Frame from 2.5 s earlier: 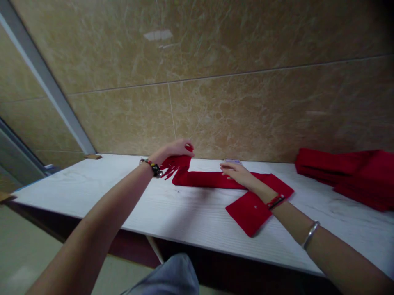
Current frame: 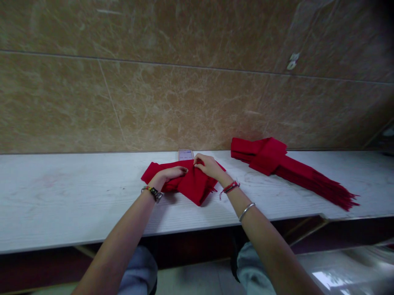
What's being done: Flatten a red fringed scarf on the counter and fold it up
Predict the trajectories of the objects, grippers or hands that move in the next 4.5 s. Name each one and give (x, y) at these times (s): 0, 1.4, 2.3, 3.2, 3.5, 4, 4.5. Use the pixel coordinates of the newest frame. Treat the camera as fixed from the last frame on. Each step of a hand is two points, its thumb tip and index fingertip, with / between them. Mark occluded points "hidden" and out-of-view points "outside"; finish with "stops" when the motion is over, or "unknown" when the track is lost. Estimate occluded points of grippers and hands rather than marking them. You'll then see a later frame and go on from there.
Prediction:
red fringed scarf: (188, 180) (189, 176) (195, 183) (187, 170) stops
left hand: (188, 175)/(191, 176) (187, 172)/(182, 173) (167, 171)/(165, 172) (176, 167)/(176, 165) (179, 168)/(179, 163) (180, 172)/(180, 168) (180, 173)/(180, 170)
right hand: (196, 165)/(194, 165) (215, 177)/(206, 176) unknown

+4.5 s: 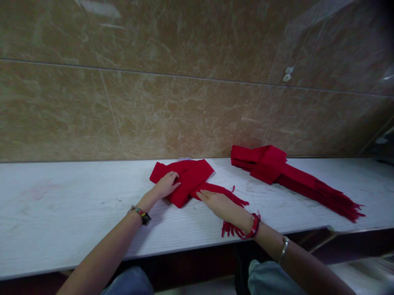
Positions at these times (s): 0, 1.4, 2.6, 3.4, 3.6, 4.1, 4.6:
red fringed scarf: (188, 182) (190, 182) (192, 185) (191, 188) (189, 190) (192, 202) (196, 204)
left hand: (180, 183)/(181, 180) (181, 184)/(179, 174) (167, 193)/(179, 188) (153, 184)/(156, 171) (164, 176)/(163, 167) (171, 197)/(167, 187) (158, 190)/(155, 182)
right hand: (210, 201)/(197, 196) (214, 199)/(207, 200) (205, 163)/(204, 161) (199, 213)/(190, 198) (194, 193)/(188, 180) (201, 219)/(193, 201) (199, 168)/(202, 170)

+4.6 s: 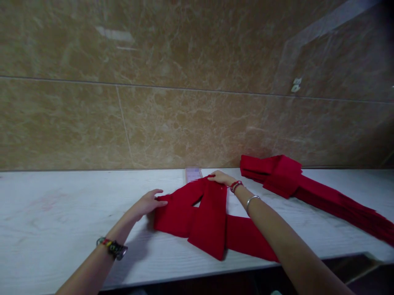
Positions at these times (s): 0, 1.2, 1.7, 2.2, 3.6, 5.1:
left hand: (167, 201)/(164, 192) (182, 222)/(184, 205) (188, 235)/(190, 214) (203, 226)/(204, 203) (238, 232)/(237, 216) (171, 214)/(164, 197)
right hand: (208, 178)/(211, 180) (204, 210)/(196, 198) (228, 237)/(216, 217) (250, 235)/(236, 224) (277, 253)/(273, 261) (199, 211)/(194, 192)

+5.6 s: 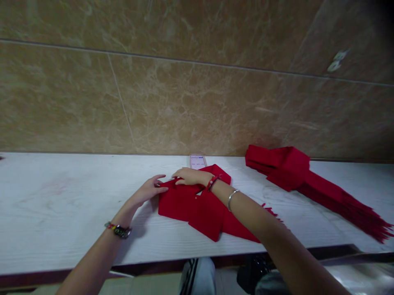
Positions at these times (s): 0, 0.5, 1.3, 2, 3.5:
red fringed scarf: (206, 207) (207, 208) (206, 207) (209, 202) (252, 200)
left hand: (170, 187)/(167, 175) (165, 192)/(165, 186) (167, 190)/(166, 190) (170, 192)/(166, 193) (213, 179)/(208, 176)
right hand: (177, 184)/(174, 180) (175, 184)/(175, 185) (172, 187)/(170, 187) (217, 169)/(216, 169) (284, 165)/(281, 157)

